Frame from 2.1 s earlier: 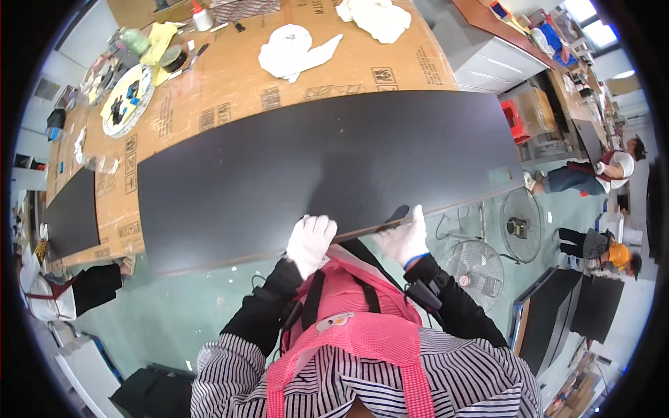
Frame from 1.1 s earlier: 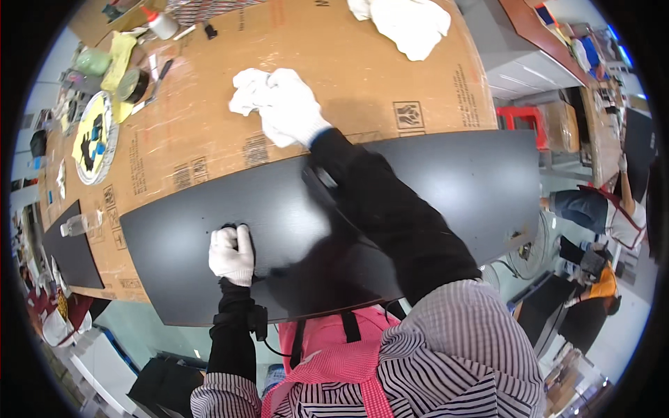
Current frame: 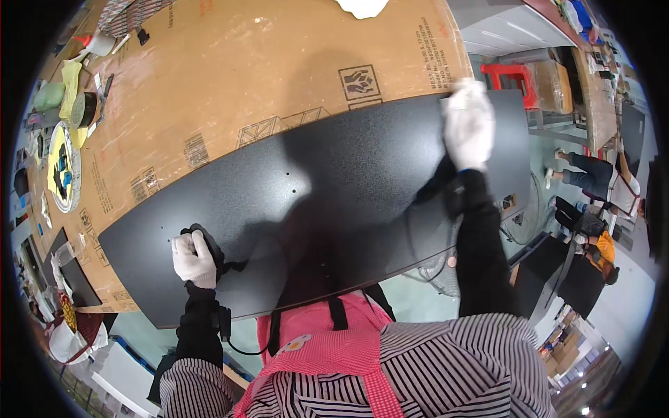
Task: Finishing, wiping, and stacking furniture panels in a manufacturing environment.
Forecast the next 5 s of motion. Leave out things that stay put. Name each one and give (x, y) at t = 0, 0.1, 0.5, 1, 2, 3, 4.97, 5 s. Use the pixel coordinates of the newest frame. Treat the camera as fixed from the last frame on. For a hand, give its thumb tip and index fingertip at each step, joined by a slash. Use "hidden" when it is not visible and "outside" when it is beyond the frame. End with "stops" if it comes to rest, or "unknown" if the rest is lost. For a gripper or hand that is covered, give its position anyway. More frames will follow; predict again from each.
white wiping cloth: (466, 104) (517, 108) (260, 273) (371, 197) (531, 202) (467, 131) (129, 230) (122, 233)
left hand: (197, 230)/(196, 241) (202, 225)/(201, 237) (203, 220)/(200, 229) (193, 216)/(190, 224) (376, 146)/(359, 148) (396, 148)/(386, 153) (204, 331)/(218, 333) (203, 332)/(217, 334)
right hand: (457, 96)/(456, 95) (505, 99)/(503, 95) (251, 261)/(250, 254) (360, 198)/(365, 196) (519, 199)/(523, 194) (467, 120)/(466, 106) (137, 228)/(122, 213) (129, 231)/(114, 217)

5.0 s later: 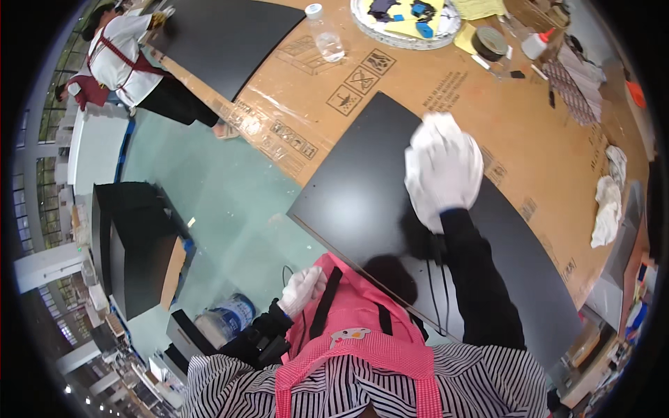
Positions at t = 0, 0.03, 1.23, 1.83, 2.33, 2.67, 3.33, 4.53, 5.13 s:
white wiping cloth: (441, 152) (430, 140) (453, 203) stops
clear plastic bottle with white cap: (326, 37) (326, 37) (328, 34) (338, 31) (357, 65) (360, 71) (366, 73) (288, 48) (291, 48)
small scraper blade with black grip: (511, 75) (511, 75) (511, 75) (521, 121) (411, 117) (404, 117) (403, 116) (388, 108) (388, 112)
left hand: (316, 267)/(324, 281) (313, 265)/(321, 280) (346, 56)/(334, 40) (348, 63)/(344, 45) (341, 86)/(359, 67) (344, 87)/(364, 69) (347, 84)/(367, 67) (301, 76)/(301, 51) (302, 77)/(301, 52)
right hand: (433, 155)/(443, 131) (422, 143)/(431, 118) (512, 86)/(514, 89) (521, 125)/(523, 125) (404, 123)/(410, 119) (395, 124)/(410, 111) (395, 123)/(410, 110) (376, 117)/(386, 101) (377, 123)/(389, 103)

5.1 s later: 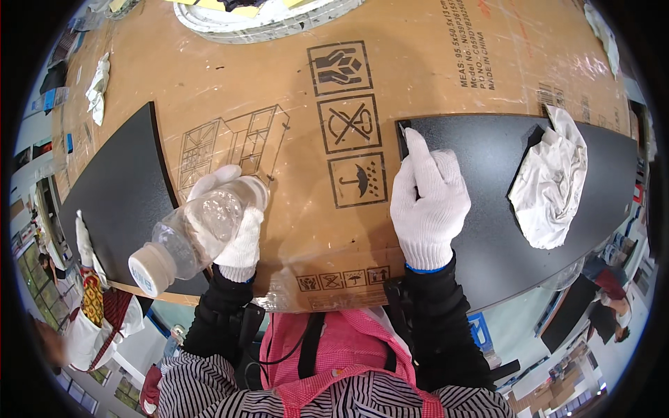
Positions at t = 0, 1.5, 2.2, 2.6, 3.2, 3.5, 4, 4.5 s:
white wiping cloth: (550, 182) (550, 182) (550, 182) (550, 182) (539, 180) (455, 124) (308, 119) (308, 119)
clear plastic bottle with white cap: (201, 232) (199, 236) (198, 236) (197, 235) (215, 218) (232, 197) (223, 203) (171, 178)
small scraper blade with black grip: (403, 131) (415, 131) (406, 133) (402, 135) outside stops
blue applicator block: outside outside outside outside outside outside outside (636, 235)
left hand: (252, 208)/(204, 174) (250, 209)/(206, 176) (249, 211)/(206, 176) (250, 209)/(206, 175) (266, 201)/(218, 170) (276, 189)/(231, 159) (250, 186)/(208, 167) (222, 176)/(194, 165)
right hand: (412, 165)/(412, 129) (419, 164)/(418, 129) (414, 167)/(412, 130) (415, 163)/(409, 131) (545, 134)/(574, 114) (402, 142)/(407, 122) (311, 4)/outside (636, 242)/(633, 200)

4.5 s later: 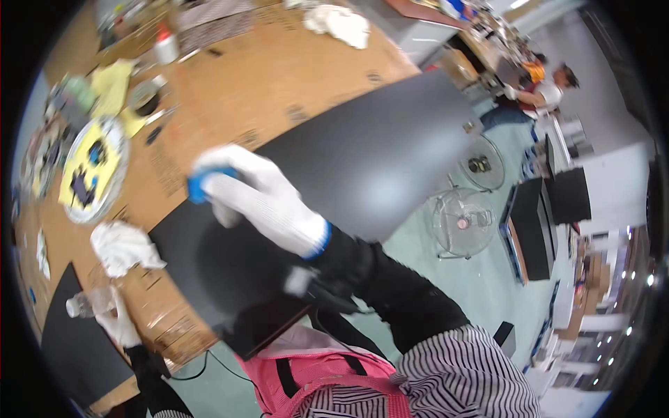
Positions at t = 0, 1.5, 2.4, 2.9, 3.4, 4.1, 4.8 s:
blue applicator block: (209, 184) (490, 125) (488, 124) (488, 123) (493, 123) (495, 105) (430, 85)
left hand: (115, 298)/(101, 295) (393, 146)/(388, 146) (389, 149)/(385, 150) (391, 147)/(387, 147) (394, 145)/(390, 145) (405, 144)/(404, 145) (412, 159)/(410, 155)
right hand: (205, 188)/(198, 172) (487, 133)/(486, 127) (485, 133)/(485, 127) (484, 133)/(485, 127) (490, 132)/(489, 129) (490, 117)/(488, 111) (418, 96)/(407, 85)

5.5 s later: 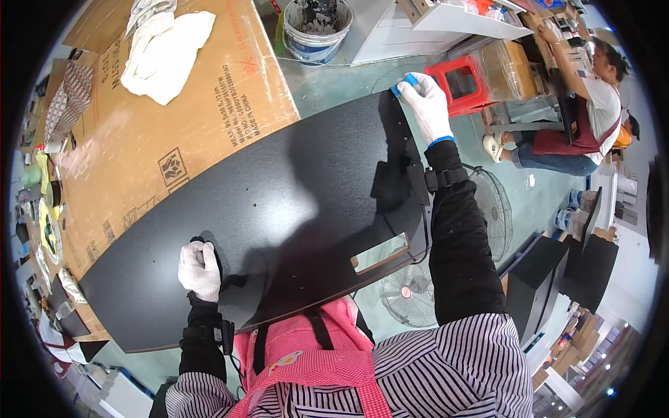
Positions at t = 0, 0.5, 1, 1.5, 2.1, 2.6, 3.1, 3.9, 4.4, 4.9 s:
black panel with rectangular cutout: (267, 230) (267, 230) (267, 230) (199, 239) (226, 247) (244, 216) (218, 270) (223, 393) (287, 401) (303, 392)
blue applicator block: (405, 85) (448, 227) (360, 232) (94, 178) (85, 208) (85, 208) (85, 208) (85, 208) (85, 208) hidden
left hand: (207, 244)/(203, 250) (199, 241)/(197, 242) (220, 231)/(216, 230) (215, 339)/(220, 335) (107, 251)/(106, 246) (120, 232)/(120, 235) (136, 356)/(131, 344) outside outside outside
right hand: (402, 85)/(404, 78) (443, 229)/(447, 219) (366, 233)/(360, 217) (102, 175)/(109, 169) (225, 340)/(239, 346) (229, 309)/(253, 289) (266, 320)/(252, 313) (215, 404)/(227, 398) outside/(277, 412) outside/(286, 411)

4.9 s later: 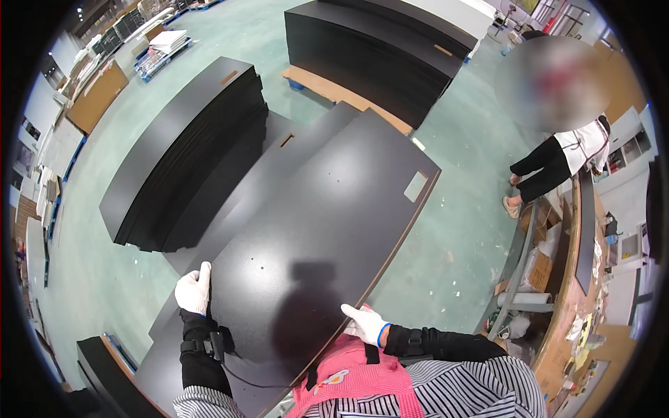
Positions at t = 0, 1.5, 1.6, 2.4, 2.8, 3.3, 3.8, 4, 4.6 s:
black panel with rectangular cutout: (293, 261) (286, 234) (290, 232) (262, 272) (249, 272) (224, 302) (196, 325) (218, 313) (241, 297)
small stack of black panels: (267, 188) (267, 188) (267, 188) (267, 188) (267, 188) (267, 188) (247, 347) (311, 340) (253, 261)
left hand: (206, 264)/(203, 285) (204, 248)/(203, 247) (207, 252)/(207, 252) (224, 243)/(218, 243) (261, 400)/(268, 405) (172, 391)/(168, 386) (159, 330)/(154, 308) (169, 327)/(169, 309) (177, 327)/(183, 316)
right hand: (344, 305)/(345, 305) (323, 272)/(328, 289) (320, 276)/(332, 288) (332, 258)/(334, 276) (313, 256)/(313, 266) (256, 342)/(270, 349) (234, 400)/(238, 395) (237, 396)/(255, 385) (250, 385)/(264, 390)

